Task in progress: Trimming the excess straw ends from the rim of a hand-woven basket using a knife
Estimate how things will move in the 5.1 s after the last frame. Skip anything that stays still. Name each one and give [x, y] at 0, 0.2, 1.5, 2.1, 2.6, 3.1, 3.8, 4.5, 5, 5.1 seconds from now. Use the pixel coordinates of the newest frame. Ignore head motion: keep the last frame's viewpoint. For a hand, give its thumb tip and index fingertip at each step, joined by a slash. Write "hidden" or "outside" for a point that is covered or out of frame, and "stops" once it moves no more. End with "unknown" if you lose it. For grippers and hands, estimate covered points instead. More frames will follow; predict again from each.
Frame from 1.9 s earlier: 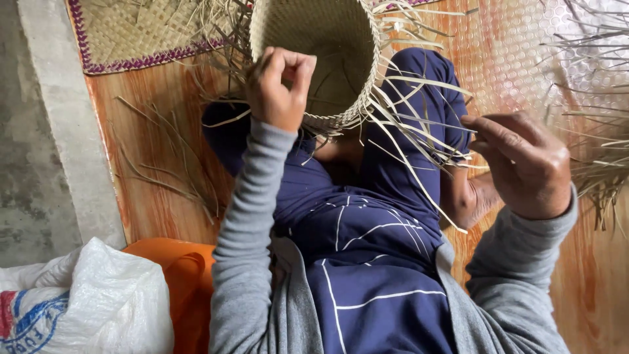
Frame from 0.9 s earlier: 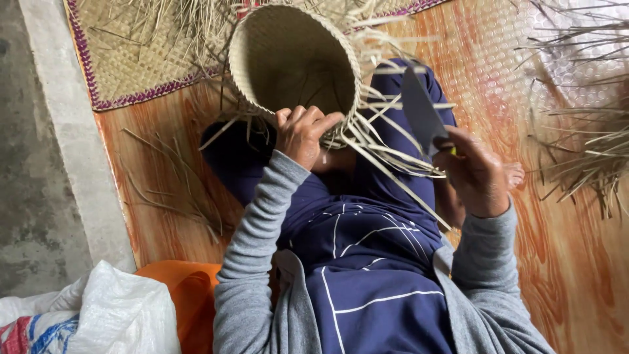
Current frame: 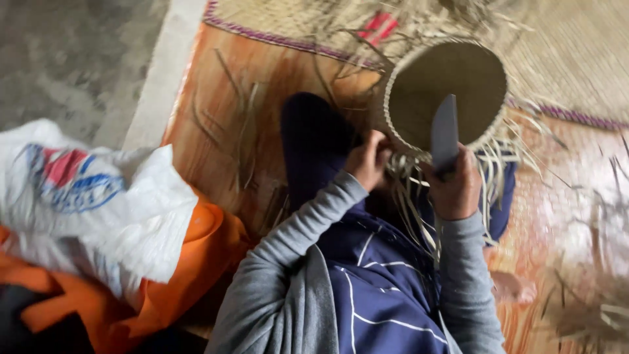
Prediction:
knife with green handle: [444, 146] [444, 140] [443, 138] [474, 170] [444, 198] [452, 195] [405, 185] [403, 180] stops
left hand: [390, 153]/[387, 140] [389, 159]/[388, 144] [319, 172]/[295, 129] [302, 157]/[290, 136] [397, 155]/[384, 152] [384, 155]/[380, 152] [376, 157]/[378, 154] stops
right hand: [416, 169]/[449, 145] [412, 161]/[445, 146] [416, 165]/[446, 156] [452, 203]/[475, 183] [436, 228]/[444, 199] [440, 235]/[454, 203] [414, 222]/[417, 197] [411, 218]/[412, 191] [417, 215]/[417, 187] [422, 212]/[419, 183]

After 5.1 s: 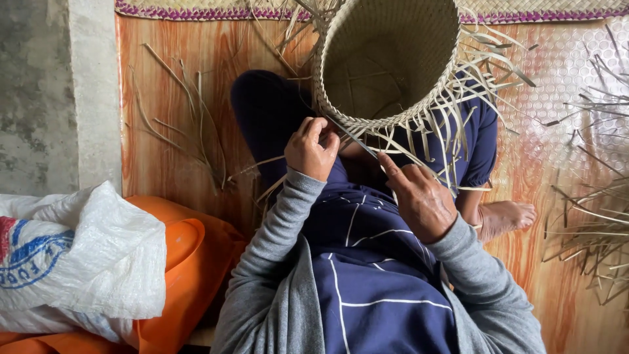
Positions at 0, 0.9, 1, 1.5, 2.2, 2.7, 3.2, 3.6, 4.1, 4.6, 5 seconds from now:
knife with green handle: [364, 148] [361, 141] [360, 139] [357, 136] [407, 111] [531, 85] [489, 118] [488, 128] [423, 143] [383, 140] [375, 146]
cut straw strand: hidden hidden hidden hidden hidden hidden hidden [169, 123] [182, 123] stops
left hand: [331, 133]/[328, 129] [332, 133]/[329, 132] [332, 134]/[328, 132] [340, 135]/[338, 132] [365, 147]/[367, 136] [282, 102]/[285, 95] [76, 106]/[86, 93] [213, 161]/[209, 152] [319, 123]/[318, 124] [346, 132]/[340, 129] [337, 135]/[335, 133]
right hand: [389, 181]/[379, 151] [383, 163]/[371, 134] [380, 159]/[366, 130] [375, 155]/[362, 128] [370, 152]/[383, 158] [452, 98]/[455, 102] [442, 119]/[454, 111] [450, 140]/[455, 121] [422, 178]/[428, 155] [403, 166]/[400, 149] [397, 169]/[390, 153]

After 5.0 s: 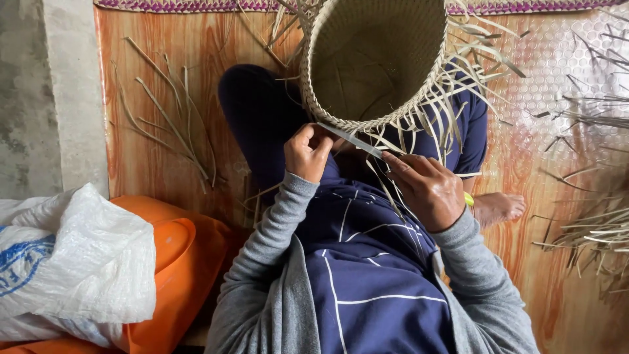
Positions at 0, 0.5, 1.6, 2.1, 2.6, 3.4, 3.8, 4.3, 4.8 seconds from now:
knife with green handle: [370, 149] [368, 152] [360, 145] [442, 144] [424, 171] [467, 161] [436, 159] [432, 153] [421, 142]
cut straw strand: hidden hidden hidden [293, 168] [273, 176] [142, 143] [149, 131] stops
left hand: [330, 136]/[329, 134] [330, 136]/[326, 141] [329, 141]/[323, 142] [288, 124]/[291, 120] [197, 109]/[202, 115] [201, 172]/[197, 168] [224, 162]/[217, 150] [257, 137]/[260, 133] [320, 129]/[324, 128]
right hand: [392, 173]/[386, 156] [385, 174]/[378, 154] [376, 163]/[369, 143] [393, 181]/[412, 147] [382, 213]/[394, 201] [423, 188]/[425, 180] [429, 204]/[444, 176] [443, 187]/[443, 154] [424, 184]/[428, 156]

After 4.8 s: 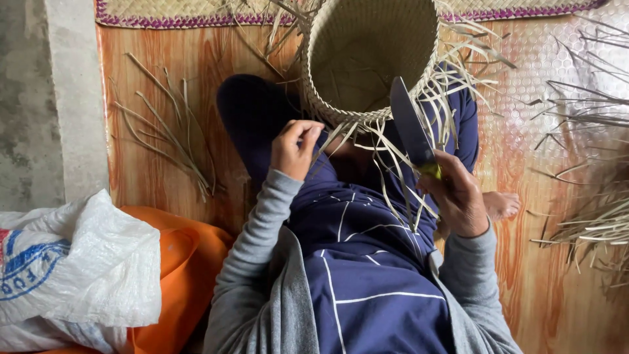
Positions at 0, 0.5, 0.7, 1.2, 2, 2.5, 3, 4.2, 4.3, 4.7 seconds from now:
woven straw basket: [370, 55] [383, 46] [384, 44] [388, 35] [408, 12] [401, 14] [399, 33] [375, 51] stops
knife with green handle: [417, 138] [427, 123] [429, 119] [465, 112] [425, 92] [418, 94] [504, 139] [396, 102] [402, 100] [382, 135]
left hand: [319, 129]/[322, 127] [340, 120]/[339, 117] [342, 117]/[344, 113] [344, 100]/[344, 88] [382, 82]/[382, 79] [375, 107]/[388, 82] [332, 93]/[346, 101] [340, 145]/[335, 128] [311, 157]/[308, 137] [297, 132]/[299, 125]
right hand: [421, 178]/[423, 151] [430, 160]/[432, 143] [430, 155]/[433, 139] [433, 148]/[451, 136] [386, 116]/[397, 108] [386, 119]/[395, 107] [431, 177]/[442, 156] [391, 144]/[400, 126] [393, 150]/[402, 130] [398, 172]/[397, 146]

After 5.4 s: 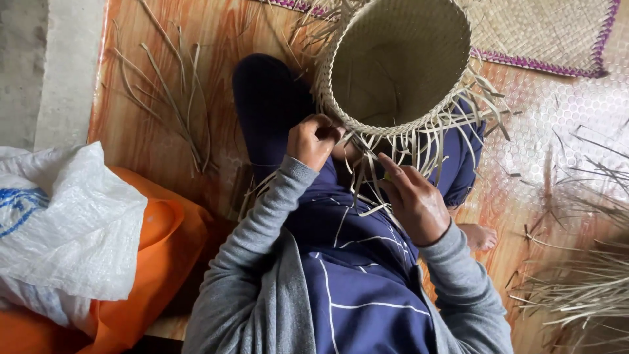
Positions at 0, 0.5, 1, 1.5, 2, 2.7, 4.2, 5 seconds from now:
knife with green handle: [368, 152] [360, 144] [361, 141] [360, 139] [357, 136] [356, 134] [358, 132] [429, 127]
left hand: [343, 132]/[335, 130] [335, 136]/[327, 138] [337, 136]/[329, 138] [336, 133]/[330, 135] [335, 133]/[330, 134] [336, 133]/[333, 133] [345, 133]/[344, 131] [42, 58]/[9, 46]
right hand: [381, 184]/[380, 156] [380, 177]/[374, 153] [383, 174]/[374, 149] [382, 166]/[372, 140] [377, 161]/[369, 136] [374, 159]/[366, 134] [377, 156]/[368, 129] [392, 161]/[399, 147]

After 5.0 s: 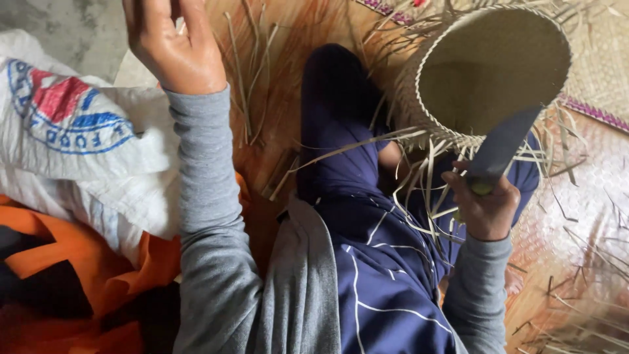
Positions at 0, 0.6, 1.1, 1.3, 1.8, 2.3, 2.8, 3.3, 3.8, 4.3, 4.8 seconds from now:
woven straw basket: [486, 77] [486, 77] [486, 77] [486, 77] [486, 77] [487, 88] [477, 95] [488, 98] [490, 99] stops
knife with green handle: [497, 155] [503, 162] [510, 167] [512, 169] [467, 180] [446, 163] [432, 164] [442, 160] [440, 156] [441, 149] [442, 147]
left hand: outside [247, 125]/[246, 119] [244, 123]/[239, 125] [238, 128]/[233, 124] [379, 118]/[382, 120] [412, 141]/[405, 138] [386, 149]/[381, 147] [399, 146]/[393, 148] [400, 144]/[394, 147] [403, 145]/[398, 148] [410, 146]/[407, 146]
right hand: [447, 178]/[460, 167] [454, 180]/[463, 170] [457, 182]/[469, 172] [462, 190]/[472, 173] [457, 217]/[479, 194] [452, 194]/[458, 174] [444, 194]/[442, 172] [456, 187]/[454, 163] [452, 185]/[450, 163] [453, 173]/[447, 151] [452, 174]/[447, 155]

